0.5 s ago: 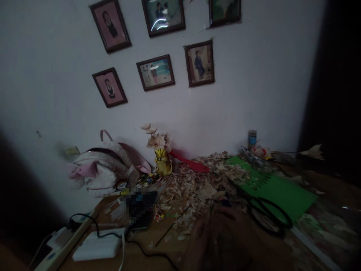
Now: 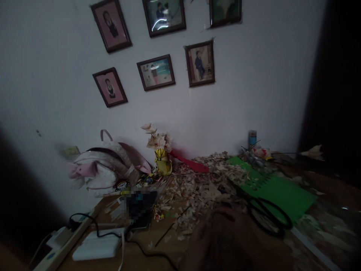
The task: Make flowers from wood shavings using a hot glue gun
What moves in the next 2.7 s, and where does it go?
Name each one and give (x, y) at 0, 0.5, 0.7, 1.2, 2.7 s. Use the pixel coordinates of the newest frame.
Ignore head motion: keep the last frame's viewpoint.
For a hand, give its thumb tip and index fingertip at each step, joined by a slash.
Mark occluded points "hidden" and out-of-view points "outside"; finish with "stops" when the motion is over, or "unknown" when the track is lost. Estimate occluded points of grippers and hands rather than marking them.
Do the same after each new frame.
right hand: (218, 215)/(213, 212) (218, 216)/(214, 213) (218, 216)/(215, 209) (218, 217)/(219, 217) (213, 216)/(210, 219)

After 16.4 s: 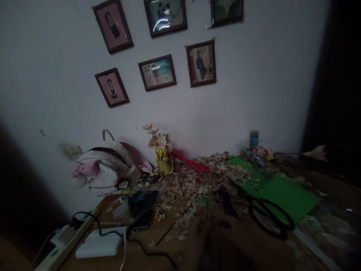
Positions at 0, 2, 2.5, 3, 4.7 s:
left hand: (212, 223)/(209, 224) (218, 233)/(218, 229) (220, 230)/(214, 232) (217, 228)/(211, 231) (219, 233)/(215, 219)

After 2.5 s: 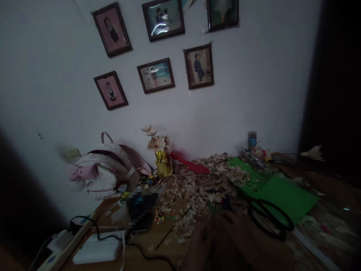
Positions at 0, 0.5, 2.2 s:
left hand: (219, 232)/(213, 234) (216, 230)/(211, 233) (218, 235)/(214, 221)

